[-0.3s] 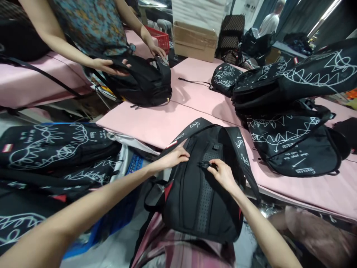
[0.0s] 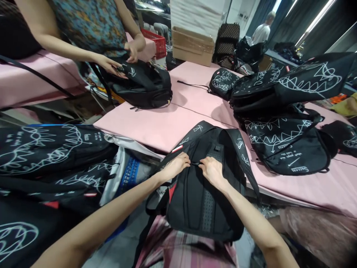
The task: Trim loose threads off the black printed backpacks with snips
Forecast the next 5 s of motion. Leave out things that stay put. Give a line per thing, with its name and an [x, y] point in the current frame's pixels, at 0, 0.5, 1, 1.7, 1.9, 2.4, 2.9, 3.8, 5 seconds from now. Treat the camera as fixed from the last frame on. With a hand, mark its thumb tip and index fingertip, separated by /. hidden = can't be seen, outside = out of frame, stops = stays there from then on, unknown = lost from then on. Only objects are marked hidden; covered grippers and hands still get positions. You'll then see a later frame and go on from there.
black printed backpack: [208, 185] [208, 182] [210, 185] [211, 179] [213, 178] [214, 177] [218, 181] [226, 184] [217, 177]
small black thread snips: [196, 164] [194, 164] [226, 157] [245, 161] [249, 174] [252, 204] [267, 260] [202, 249] [248, 214]
left hand: [189, 164]/[191, 166] [187, 162]/[188, 167] [188, 168]/[182, 181] [196, 162]/[193, 161] [193, 178]/[193, 171] [187, 195]/[191, 183] [223, 237]/[218, 238] [194, 222]/[202, 210] [195, 175]/[203, 176]
right hand: [201, 165]/[200, 164] [196, 165]/[197, 166] [224, 159]/[225, 152] [242, 163]/[244, 159] [244, 175]/[244, 172] [248, 206]/[247, 200] [259, 247]/[254, 248] [212, 249]/[208, 250] [246, 214]/[245, 206]

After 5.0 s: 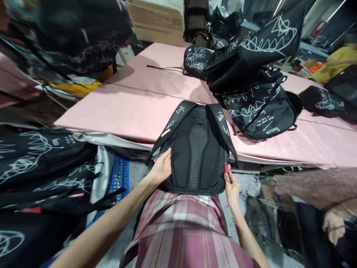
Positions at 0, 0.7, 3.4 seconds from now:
small black thread snips: [229, 176] [247, 176] hidden
left hand: [172, 150]/[181, 150] [171, 164]/[168, 164] unknown
right hand: [226, 175]/[227, 170] [238, 170]/[236, 169] unknown

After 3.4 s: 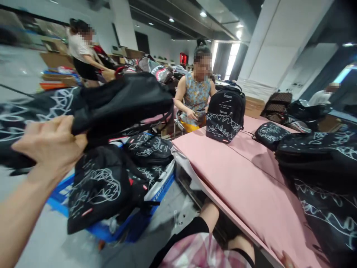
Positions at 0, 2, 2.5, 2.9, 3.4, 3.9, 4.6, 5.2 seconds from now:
black printed backpack: [321, 155] [280, 188] [241, 200] [249, 228] [265, 235] [279, 229] [285, 225] [294, 224]
small black thread snips: hidden [250, 214] [307, 247] [263, 253] [283, 253] [300, 253] [304, 248] [304, 248]
left hand: [90, 134]/[74, 122] [215, 203]/[217, 207] [213, 194]/[214, 196] [222, 187]/[218, 193] [229, 192]/[225, 195] [265, 254]/[266, 228] [260, 238]/[267, 232] [267, 247]/[275, 247]

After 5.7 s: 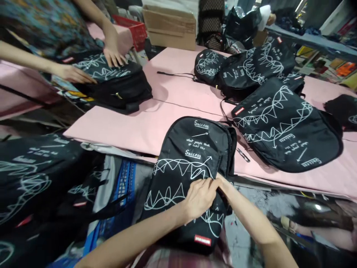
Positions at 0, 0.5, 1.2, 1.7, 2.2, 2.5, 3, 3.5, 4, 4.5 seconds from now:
black printed backpack: [190, 180] [191, 183] [191, 188] [190, 190] [192, 193] [189, 193] [188, 192] [189, 193] [191, 183] [189, 180]
left hand: [212, 187]/[221, 182] [179, 157]/[180, 151] [148, 195]/[149, 203] [180, 161]/[187, 161] [197, 192]/[192, 193] [173, 159]/[178, 148] [186, 147]/[184, 142] [183, 145]/[185, 147] [189, 145]/[190, 147] [186, 132]/[184, 134]

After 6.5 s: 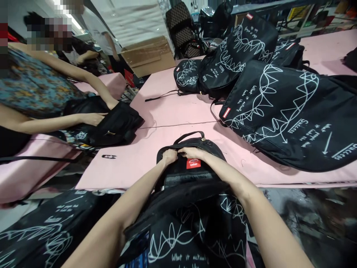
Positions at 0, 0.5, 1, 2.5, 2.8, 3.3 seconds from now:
black printed backpack: [190, 205] [187, 190] [150, 213] [175, 231] [172, 228] [168, 227]
small black thread snips: hidden hidden hidden [178, 247] [174, 238] [167, 247]
left hand: [180, 156]/[178, 152] [165, 162]/[165, 163] [137, 181]/[142, 179] [156, 173]/[161, 170] [165, 170]/[165, 167] [162, 167]/[163, 165]

